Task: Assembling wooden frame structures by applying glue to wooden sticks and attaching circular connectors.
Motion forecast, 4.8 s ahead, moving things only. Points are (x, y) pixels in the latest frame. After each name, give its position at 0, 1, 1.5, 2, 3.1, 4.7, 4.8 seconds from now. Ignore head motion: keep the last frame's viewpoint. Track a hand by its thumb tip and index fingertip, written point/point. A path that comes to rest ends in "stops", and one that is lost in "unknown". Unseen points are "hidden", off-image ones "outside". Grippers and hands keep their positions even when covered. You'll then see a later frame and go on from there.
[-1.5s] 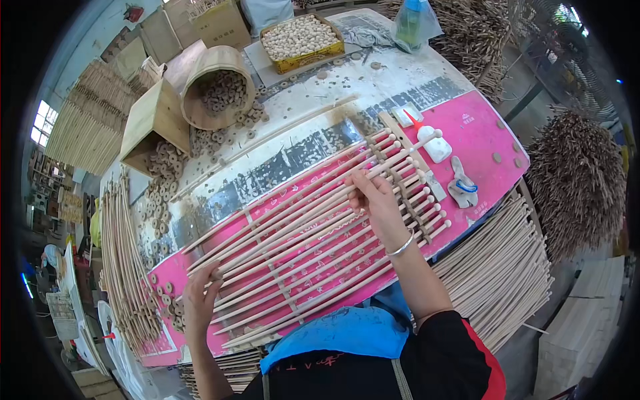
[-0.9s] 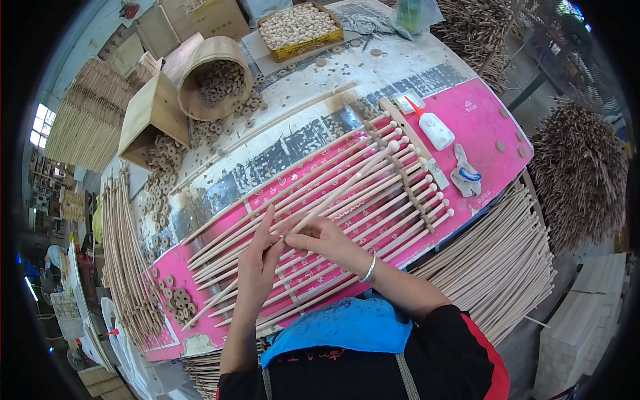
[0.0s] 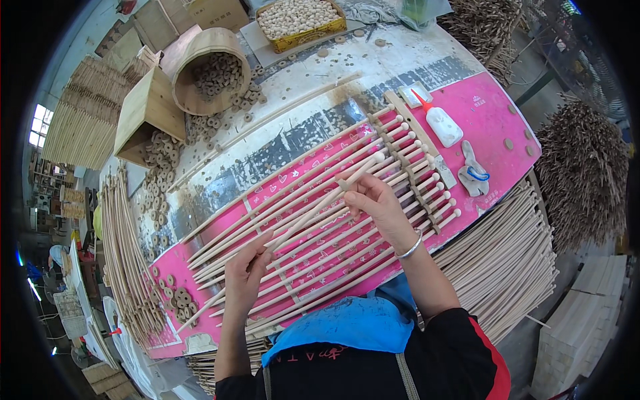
long ball-tipped wooden stick: (283, 237) (281, 151) (282, 153) (282, 155) (267, 160) stops
long ball-tipped wooden stick: (260, 123) (260, 123) (260, 123) (260, 123) (254, 129) (282, 242) (281, 243)
left hand: (268, 256)/(268, 230) (291, 150)/(296, 142) (303, 150)/(307, 144) (304, 151)/(310, 145) (251, 133)/(254, 124) (274, 256)/(273, 248) (270, 258)/(270, 250)
right hand: (346, 190)/(343, 188) (319, 170)/(321, 147) (362, 115)/(357, 105) (370, 120)/(366, 116) (374, 120)/(367, 112) (296, 231)/(288, 219) (302, 222)/(295, 211)

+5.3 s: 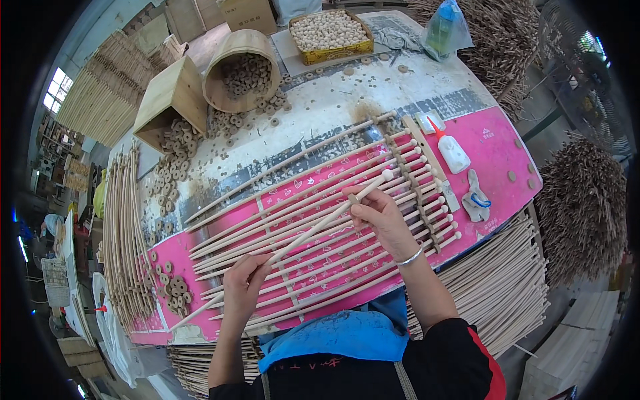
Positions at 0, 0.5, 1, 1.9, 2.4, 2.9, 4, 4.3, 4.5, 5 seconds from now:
white glue bottle with red nozzle: (453, 152) (453, 152) (453, 152) (453, 152) (453, 152) (453, 152) (290, 149) (240, 180) (236, 185) (237, 186)
long ball-tipped wooden stick: (282, 252) (288, 241) (291, 175) (278, 175) (276, 176) (276, 176) (276, 176) hidden hidden hidden
left hand: (268, 268)/(268, 257) (268, 259)/(270, 248) (291, 179)/(293, 172) (306, 168)/(308, 153) (310, 177)/(298, 156) (299, 186)/(289, 163) (324, 179)/(311, 158) (310, 171)/(298, 158) (306, 170)/(292, 161) (306, 173)/(290, 162)
right hand: (355, 201)/(346, 192) (359, 197)/(353, 192) (372, 196)/(363, 192) (389, 202)/(381, 198) (392, 199)/(385, 197) (450, 166)/(450, 160) (294, 160)/(290, 135) (239, 192)/(231, 170) (236, 196)/(226, 175) (237, 196)/(226, 177)

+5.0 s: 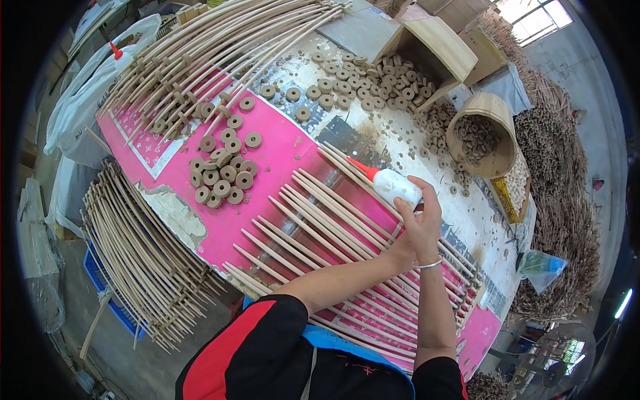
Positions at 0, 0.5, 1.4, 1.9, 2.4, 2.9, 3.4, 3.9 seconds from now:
white glue bottle with red nozzle: (395, 187) (399, 193) (388, 196) (381, 214) (380, 217) (377, 220) (377, 224) (367, 231)
left hand: (435, 250)/(435, 229) (437, 247)/(438, 227) (426, 245)/(429, 221) (418, 238)/(422, 216) (429, 255)/(442, 234) (430, 257)/(442, 234) (427, 256)/(439, 233) (424, 252)/(438, 233)
right hand: (397, 202)/(410, 181) (401, 208)/(414, 187) (394, 208)/(405, 189) (384, 229)/(397, 207) (383, 232)/(395, 210) (380, 233)/(392, 210) (380, 237)/(392, 215) (372, 243)/(381, 220)

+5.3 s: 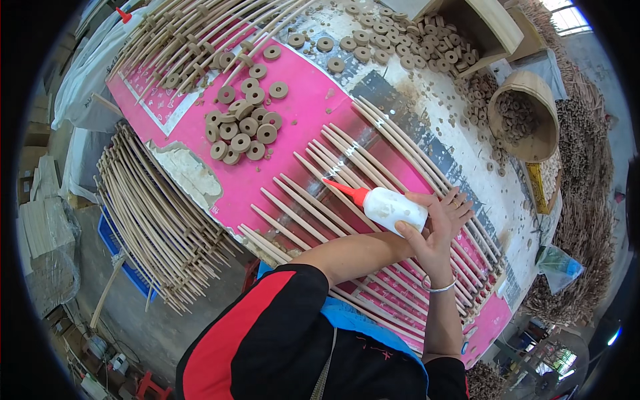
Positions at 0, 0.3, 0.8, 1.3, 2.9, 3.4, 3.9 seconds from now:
white glue bottle with red nozzle: (392, 209) (388, 211) (362, 213) (369, 211) (325, 226) (323, 225) (312, 228)
left hand: (459, 224)/(470, 211) (451, 211)/(462, 199) (437, 205)/(450, 185) (453, 214)/(462, 197) (458, 216)/(467, 189) (461, 219)/(471, 205) (458, 218)/(468, 204)
right hand: (395, 224)/(408, 197) (395, 225)/(406, 196) (372, 228)/(377, 196) (379, 226)/(381, 194) (344, 236)/(333, 200) (339, 238)/(327, 205) (327, 238)/(315, 206)

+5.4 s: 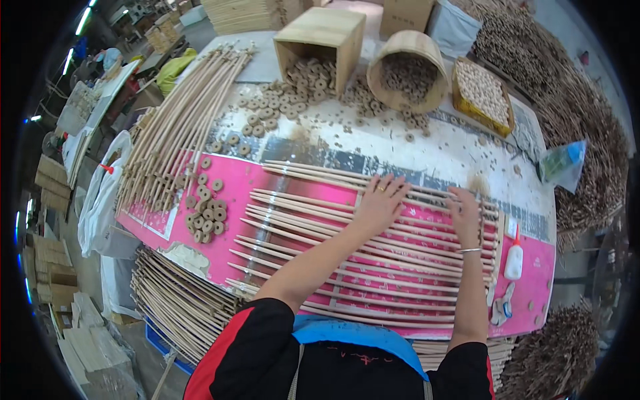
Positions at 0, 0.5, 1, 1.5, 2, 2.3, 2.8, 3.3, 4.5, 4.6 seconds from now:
long ball-tipped wooden stick: (392, 183) (392, 183) (392, 183) (382, 184) (382, 174) (381, 172) (382, 169) (391, 172) (385, 173) (384, 173)
brown ring connector: hidden hidden hidden hidden (255, 146) (266, 148) (283, 151) (289, 153) stops
left hand: (402, 206)/(407, 184) (340, 130)/(333, 111) (301, 112)/(303, 100) (274, 126)/(268, 125) (255, 136)/(254, 132) (259, 137)/(264, 132) (279, 138)/(261, 126) (289, 139)/(270, 124) (291, 158)/(298, 141) (291, 158)/(298, 141)
right hand: (449, 201)/(452, 189) (431, 195)/(432, 191) (431, 196)/(432, 194) (432, 196)/(433, 194) (436, 193)/(436, 191) (437, 190)/(436, 188) (434, 188)/(435, 185) stops

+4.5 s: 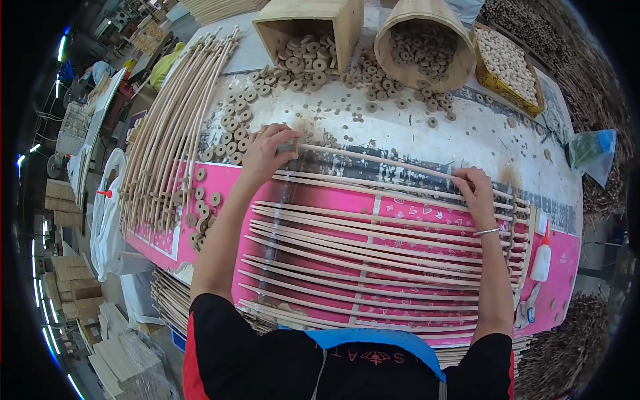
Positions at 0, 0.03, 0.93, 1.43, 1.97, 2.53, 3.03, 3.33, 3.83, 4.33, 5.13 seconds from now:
long ball-tipped wooden stick: (400, 188) (400, 188) (400, 188) (401, 181) (393, 167) (395, 168) (401, 171) stops
brown ring connector: hidden hidden (269, 149) (259, 143) (255, 148) (275, 151) (275, 148) (276, 153) (291, 153) (299, 155) (301, 153)
left hand: (293, 157)/(298, 136) (293, 158)/(298, 137) (274, 151)/(269, 133) (261, 148)/(257, 141) (244, 145)/(254, 145) (270, 146)/(276, 152) (270, 147)/(275, 150) (265, 150)/(270, 158) (286, 164)/(286, 145) (292, 164)/(294, 145) (257, 154)/(253, 136)
right hand: (456, 179)/(458, 178) (456, 179)/(458, 178) (461, 182)/(464, 177) (446, 195)/(448, 187) (452, 187)/(452, 181) (447, 185)/(450, 180) (443, 188)/(448, 184) (442, 186)/(446, 183) (447, 187)/(450, 184) (449, 185)/(451, 184) (436, 206)/(439, 199)

